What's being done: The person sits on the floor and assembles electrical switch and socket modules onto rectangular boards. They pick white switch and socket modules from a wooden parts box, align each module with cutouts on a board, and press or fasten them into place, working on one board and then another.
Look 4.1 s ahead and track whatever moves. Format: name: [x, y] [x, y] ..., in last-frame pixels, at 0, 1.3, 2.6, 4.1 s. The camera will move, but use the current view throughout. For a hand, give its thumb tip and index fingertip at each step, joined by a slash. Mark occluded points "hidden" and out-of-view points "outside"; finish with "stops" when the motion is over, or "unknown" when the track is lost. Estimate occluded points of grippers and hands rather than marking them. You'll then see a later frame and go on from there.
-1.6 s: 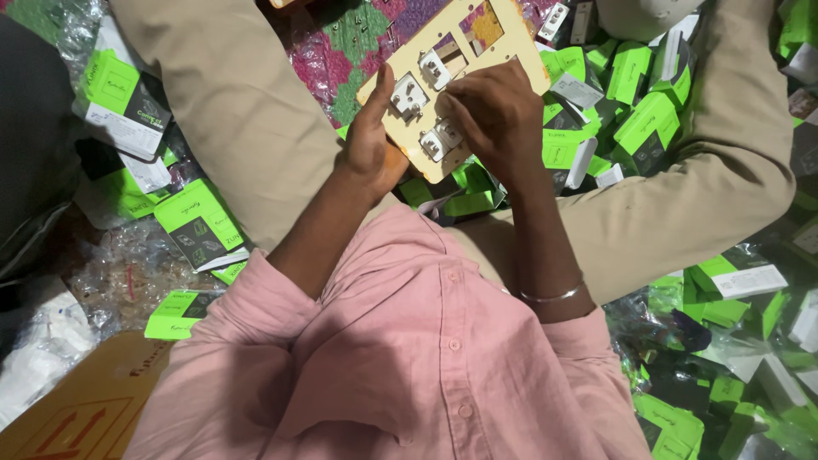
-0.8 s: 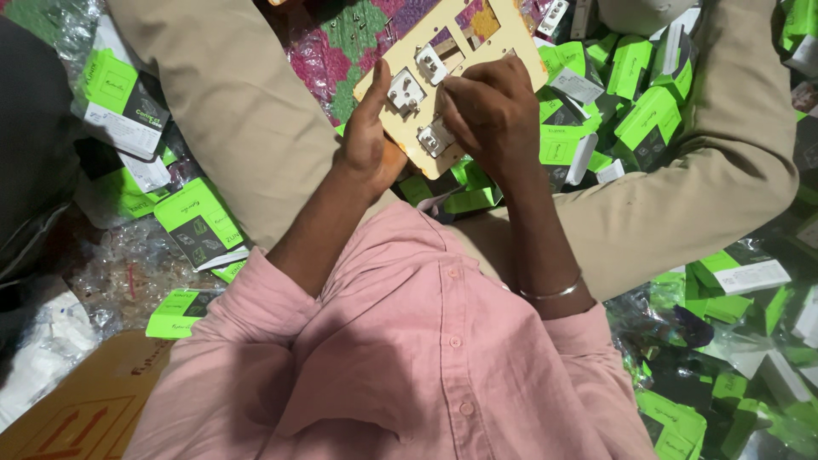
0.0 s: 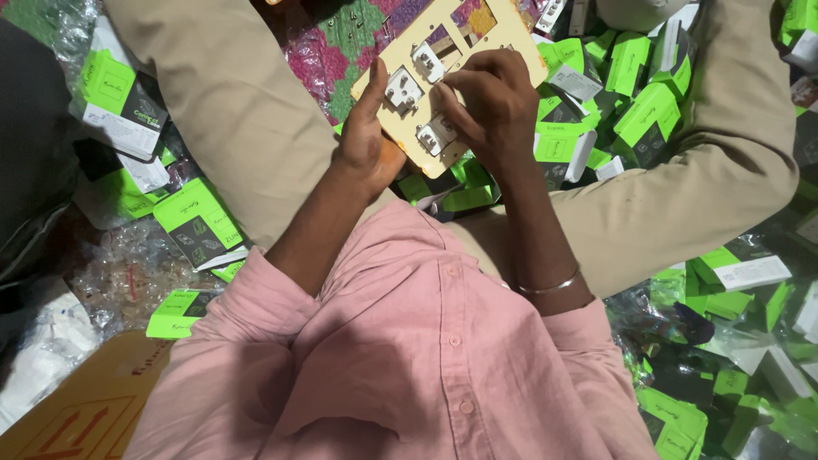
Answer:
blue and cream switchboard panel with white modules: [449, 73] [407, 46] [411, 1] outside
left hand: [375, 62]/[425, 57] [332, 33]/[375, 27] outside outside
right hand: [440, 92]/[452, 82] [392, 80]/[408, 56] [391, 39]/[407, 8] [385, 24]/outside

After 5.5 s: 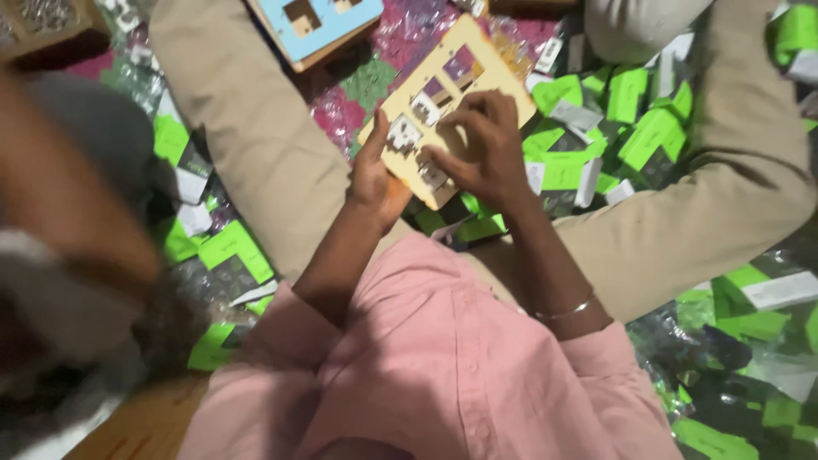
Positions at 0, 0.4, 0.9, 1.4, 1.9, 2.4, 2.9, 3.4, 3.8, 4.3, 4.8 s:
blue and cream switchboard panel with white modules: [446, 110] [447, 114] [447, 115] [446, 108] [444, 110] [420, 107] [394, 132] [398, 148] [403, 147] [422, 127] [447, 118]
left hand: [376, 111]/[418, 99] [379, 111]/[421, 99] [380, 111]/[422, 98] [378, 112]/[422, 100] [375, 111]/[417, 97] [349, 112]/[387, 94] [323, 146]/[355, 125] [327, 159]/[360, 140] [332, 155]/[366, 138] [353, 127]/[388, 114] [390, 118]/[426, 107]
right hand: [429, 152]/[444, 124] [433, 151]/[447, 123] [434, 151]/[450, 123] [435, 149]/[458, 122] [428, 152]/[445, 124] [557, 35]/[564, 40] [504, 11]/[510, 8] [505, 16]/[513, 15] [508, 20]/[517, 20] [575, 10]/[585, 7] [447, 121]/[447, 106]

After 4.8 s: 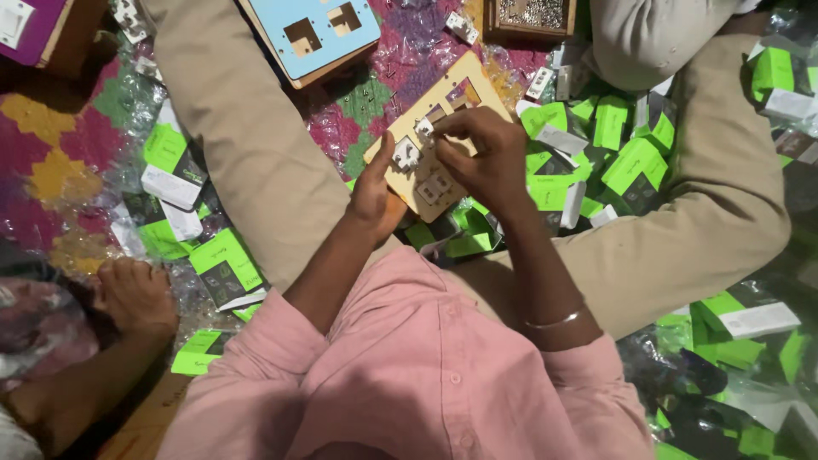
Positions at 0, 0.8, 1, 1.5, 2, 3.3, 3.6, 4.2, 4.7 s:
blue and cream switchboard panel with white modules: [441, 137] [446, 139] [448, 139] [448, 141] [449, 139] [452, 127] [451, 126] [460, 128] [464, 133]
left hand: [386, 134]/[422, 125] [403, 135]/[424, 123] [407, 138]/[428, 125] [410, 138]/[427, 121] [402, 130]/[432, 125] [419, 112]/[438, 110] [420, 113]/[436, 101] [429, 108]/[444, 98] [433, 112]/[446, 100]
right hand: [440, 140]/[441, 125] [436, 132]/[433, 120] [441, 136]/[436, 122] [432, 134]/[439, 124] [432, 125]/[442, 122] [430, 103]/[442, 102] [435, 100]/[449, 101] [444, 104]/[447, 68] [456, 93]/[450, 80]

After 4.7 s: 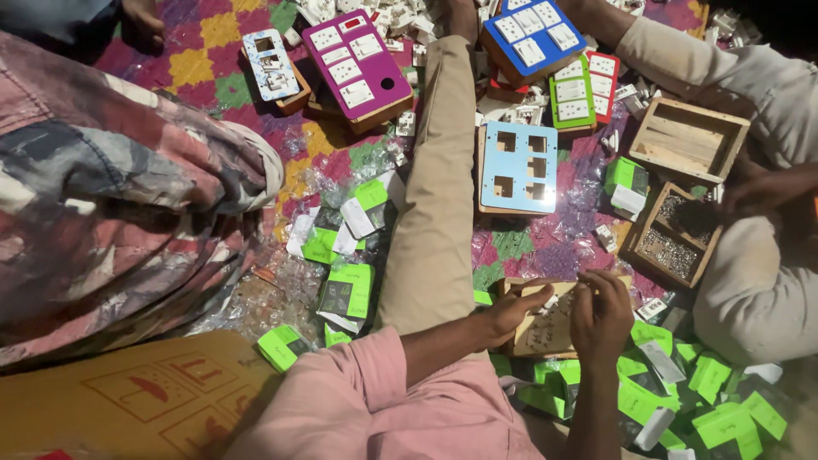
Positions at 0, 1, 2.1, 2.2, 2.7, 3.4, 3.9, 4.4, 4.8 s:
blue and cream switchboard panel with white modules: [569, 317] [561, 318] [544, 312] stops
left hand: [549, 287]/[561, 284] [543, 288]/[555, 284] [504, 282]/[519, 284] [506, 282]/[522, 287] [507, 284]/[519, 285] [516, 288]/[533, 284] [514, 288]/[528, 281] [530, 293]/[545, 287] [532, 291]/[547, 284]
right hand: [582, 284]/[583, 273] [569, 292]/[574, 277] [547, 293]/[557, 281] [547, 292]/[557, 281] [550, 290]/[560, 282] [549, 291]/[559, 284] [548, 294]/[558, 285] [556, 287]/[564, 286] [557, 291]/[566, 284]

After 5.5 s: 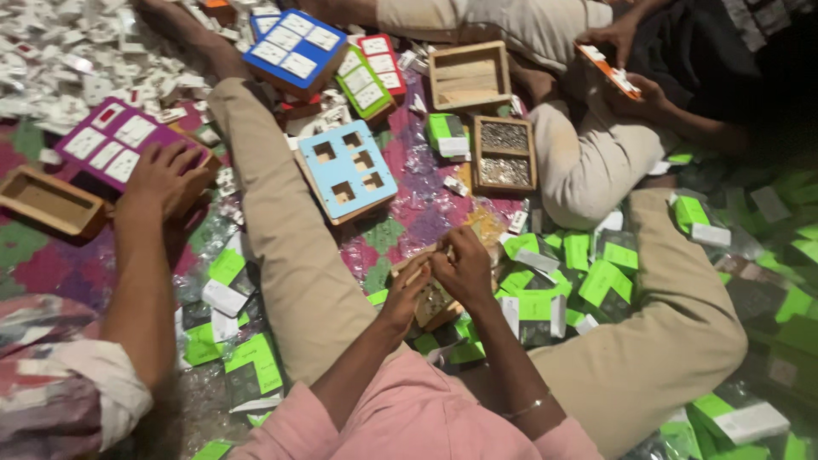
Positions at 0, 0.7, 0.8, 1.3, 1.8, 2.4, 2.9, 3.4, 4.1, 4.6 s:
blue and cream switchboard panel with white modules: [444, 275] [441, 275] [443, 276] [445, 275] [444, 275] [444, 274] [447, 267] [455, 258] stops
left hand: [426, 266]/[436, 254] [417, 267]/[428, 255] [419, 268]/[429, 257] [420, 268]/[431, 256] [416, 269]/[426, 256] [421, 268]/[432, 255] [443, 251]/[451, 235] [456, 237]/[460, 225] stops
right hand: [437, 252]/[442, 248] [434, 255]/[439, 248] [433, 255]/[439, 249] [435, 254]/[439, 250] [434, 255]/[438, 250] [434, 255]/[439, 249] [447, 249]/[454, 239] [460, 224]/[466, 217] [472, 218]/[474, 215] [469, 226]/[473, 218]

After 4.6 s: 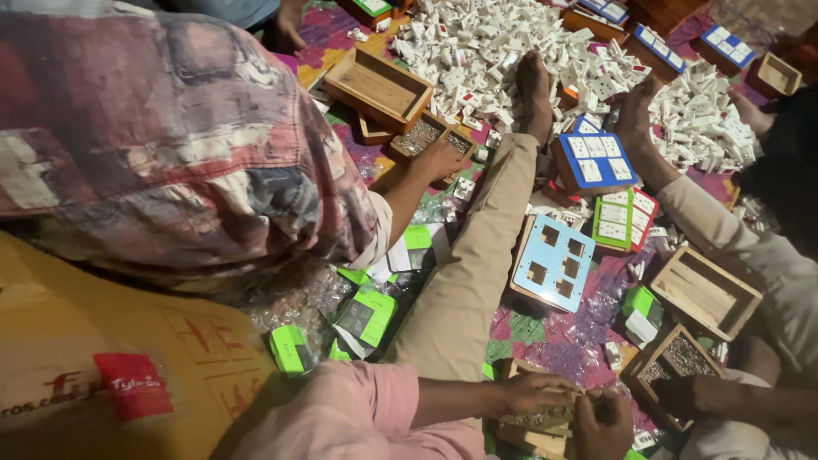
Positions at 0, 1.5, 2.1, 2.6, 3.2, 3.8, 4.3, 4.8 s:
blue and cream switchboard panel with white modules: [552, 409] [547, 410] [543, 410] [570, 368] [646, 391] [576, 355] [565, 394] [565, 387]
left hand: [576, 398]/[584, 393] [550, 399]/[560, 393] [534, 403]/[549, 390] [541, 330]/[553, 335] [576, 383]/[624, 388] [531, 348]/[541, 349] [536, 391]/[542, 381] [535, 381]/[548, 353]
right hand: [584, 397]/[594, 396] [568, 397]/[574, 395] [568, 401]/[571, 398] [638, 430]/[644, 429] outside/[660, 454] [584, 419]/[589, 404] [621, 423]/[600, 420] [613, 417]/[594, 409]

